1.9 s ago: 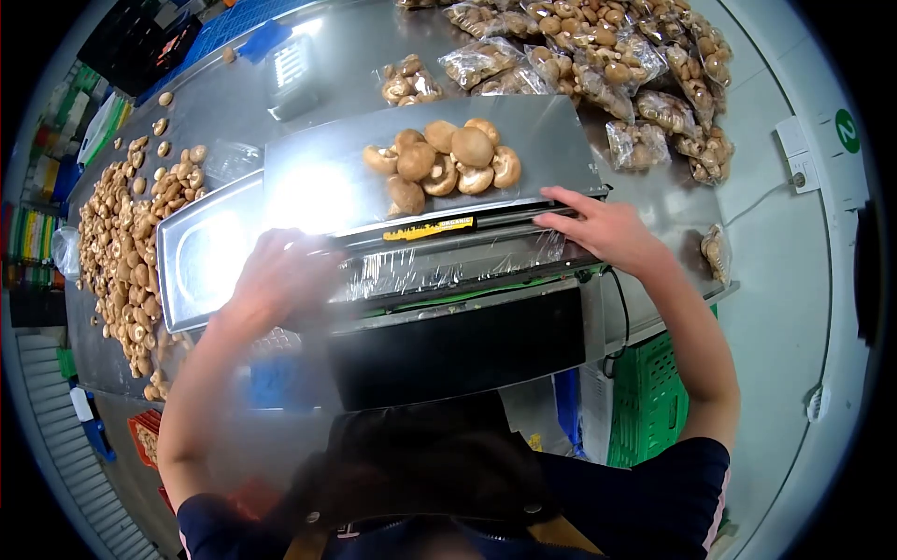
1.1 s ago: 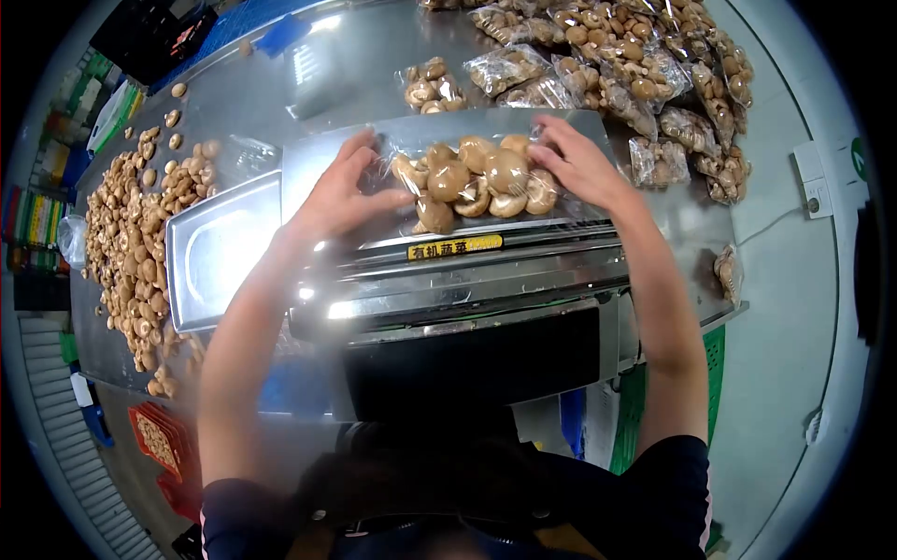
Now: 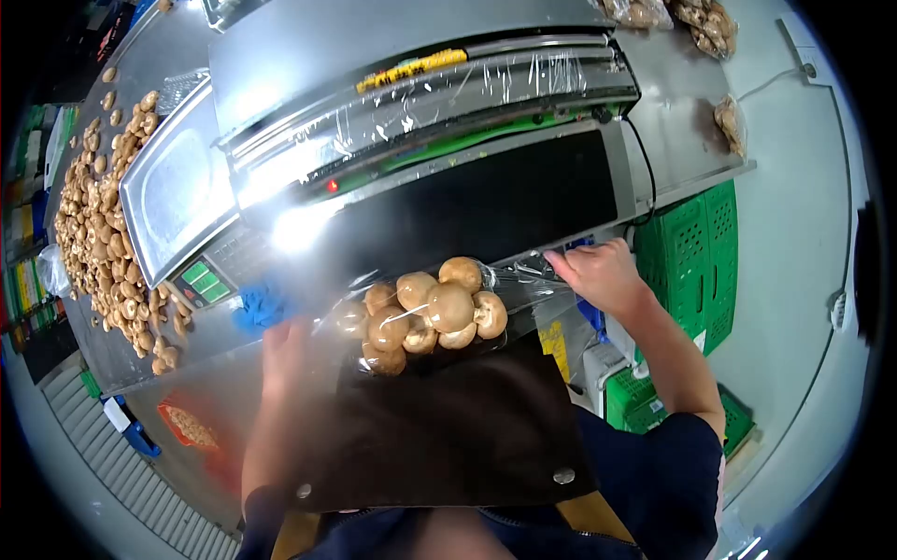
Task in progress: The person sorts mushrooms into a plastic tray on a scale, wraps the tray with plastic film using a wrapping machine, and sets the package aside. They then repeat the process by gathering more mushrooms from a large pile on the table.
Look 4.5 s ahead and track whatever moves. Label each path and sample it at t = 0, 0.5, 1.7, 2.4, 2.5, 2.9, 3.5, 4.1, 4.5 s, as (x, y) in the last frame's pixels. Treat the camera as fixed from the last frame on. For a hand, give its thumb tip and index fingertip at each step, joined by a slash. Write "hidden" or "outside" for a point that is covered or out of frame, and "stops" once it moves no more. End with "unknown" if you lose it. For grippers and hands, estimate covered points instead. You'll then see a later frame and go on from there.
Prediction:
clear plastic tray of mushrooms: (425, 314) (415, 349) (363, 442) (396, 293) (413, 269) hidden hidden hidden hidden
left hand: (303, 311)/(317, 332) (384, 333)/(381, 330) (413, 452)/(438, 403) (357, 334)/(353, 288) (344, 291)/(359, 270) (336, 282)/(356, 285) (356, 277)/(370, 272) (298, 289)/(315, 309) (220, 311)/(241, 334)
right hand: (547, 260)/(578, 274) (427, 328)/(425, 327) (411, 410)/(369, 366) (449, 275)/(439, 252) (467, 245)/(457, 229) unknown

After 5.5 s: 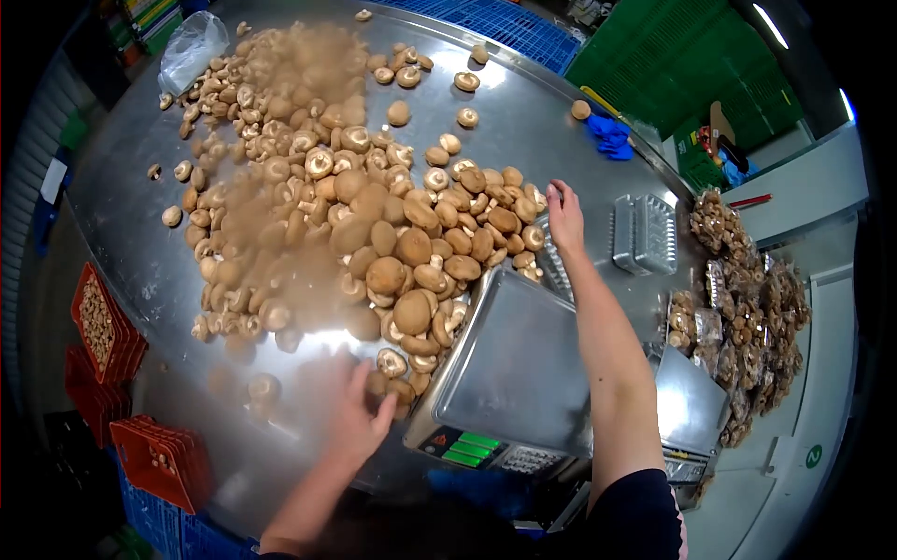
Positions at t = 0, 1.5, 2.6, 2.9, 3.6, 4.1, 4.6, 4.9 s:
clear plastic tray: (555, 259) (558, 250) (550, 237) (570, 264) (369, 466) (329, 382) (326, 373) (326, 388)
left hand: (390, 397)/(369, 360) (402, 438)/(384, 402) (283, 362)/(241, 352) (279, 347)/(231, 310) (321, 474)/(327, 468) (291, 359)/(295, 350) (286, 379)/(283, 364) (282, 404)/(281, 387)
right hand: (550, 188)/(556, 182) (542, 262)/(568, 226) (542, 260)/(568, 218) (523, 280)/(553, 210) (407, 491)/(400, 476) (367, 383)/(372, 367) (371, 394)/(373, 370) (382, 418)/(380, 389)

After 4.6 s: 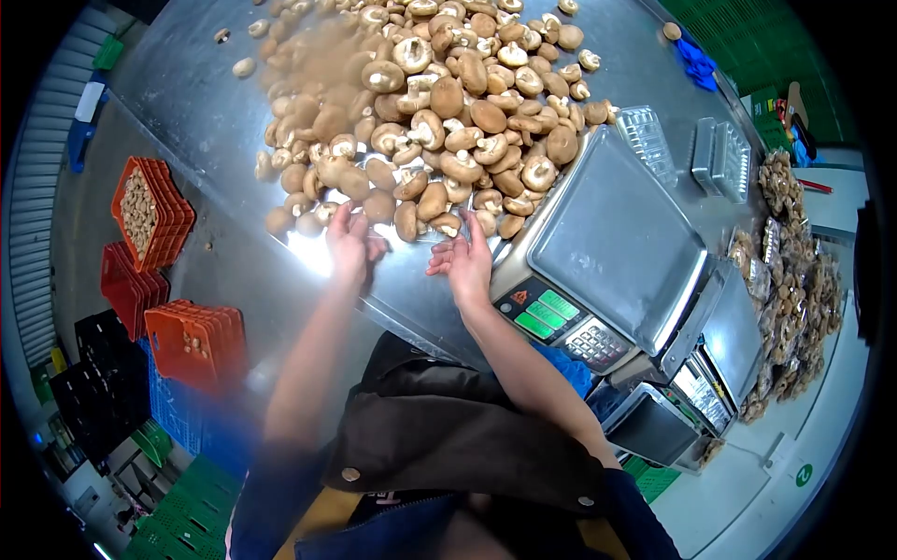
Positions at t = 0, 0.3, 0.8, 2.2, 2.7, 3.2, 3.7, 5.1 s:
clear plastic tray: (409, 210) (415, 219) (590, 260) (619, 269) (619, 269) (619, 269) (627, 273) (603, 262)
brown mushroom: hidden hidden hidden (586, 225) (583, 243) (673, 296) (672, 291) (655, 266)
brown mushroom: hidden hidden hidden (683, 246) (616, 266) (618, 266) (618, 266) (592, 263)
left hand: (363, 214)/(361, 200) (360, 233)/(361, 217) (523, 264)/(526, 246) (578, 242)/(592, 206) (576, 250)/(578, 213) (608, 254)/(611, 218) (595, 237)/(612, 209) (545, 246)/(556, 208)
right hand: (458, 236)/(461, 212) (470, 257)/(471, 227) (621, 303)/(628, 272) (686, 257)/(697, 223) (619, 289)/(648, 249) (665, 315)/(690, 290) (690, 295)/(684, 275) (658, 278)/(662, 268)

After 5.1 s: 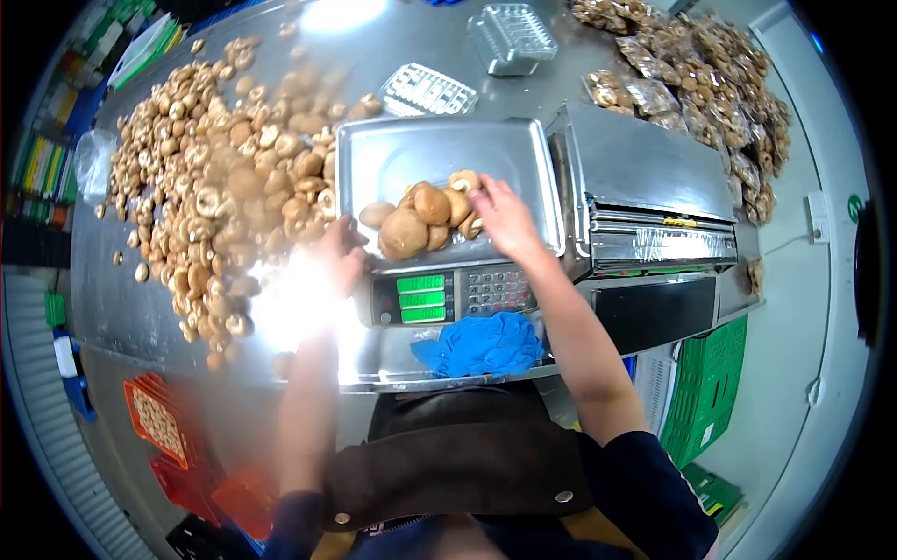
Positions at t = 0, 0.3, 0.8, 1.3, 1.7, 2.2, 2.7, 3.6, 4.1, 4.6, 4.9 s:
clear plastic tray: (423, 221) (449, 212) (658, 177) (681, 177) (681, 177) (680, 177) (695, 302) (604, 388) (661, 410) (646, 359) (764, 127)
clear plastic wrapping film: (666, 245) (666, 245) (666, 245) (666, 245) (682, 247) (667, 166) (701, 257) (681, 244) stops
brown mushroom: (464, 183) (498, 173) (691, 162) (708, 170) (708, 170) hidden hidden hidden hidden hidden hidden
brown mushroom: (404, 232) (427, 226) (658, 179) (690, 181) (690, 181) (691, 182) hidden hidden hidden hidden hidden
left hand: (355, 252)/(348, 218) (378, 250)/(361, 209) (629, 194)/(612, 157) (647, 215)/(665, 189) (650, 256)/(662, 248) (670, 164)/(644, 128) (685, 288)/(678, 284) (587, 377)/(579, 379) (699, 390)/(706, 380) (668, 344)/(676, 348) (590, 327)/(597, 327)
right hand: (476, 190)/(486, 177) (508, 188)/(514, 166) (696, 174)/(692, 160) (732, 221)/(731, 202) (736, 260)/(732, 252) (711, 171)/(706, 152) (729, 291)/(726, 286) (641, 373)/(633, 381) (626, 381)/(612, 378) (684, 331)/(668, 332) (775, 177)/(757, 171)

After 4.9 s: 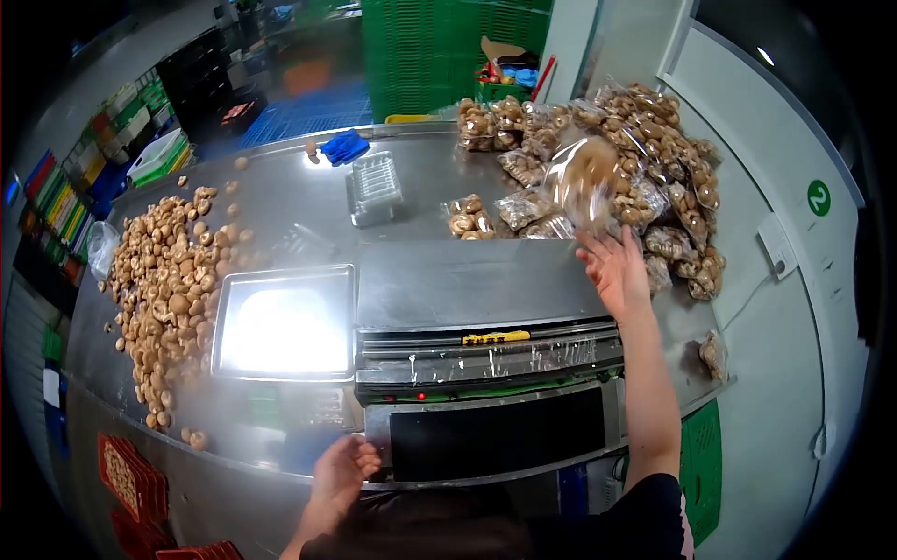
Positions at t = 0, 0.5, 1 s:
left hand: (345, 438)/(362, 442) (220, 442)/(199, 426) (180, 408)/(171, 399)
right hand: (615, 235)/(589, 240) (344, 381)/(345, 387) (191, 398)/(193, 389)

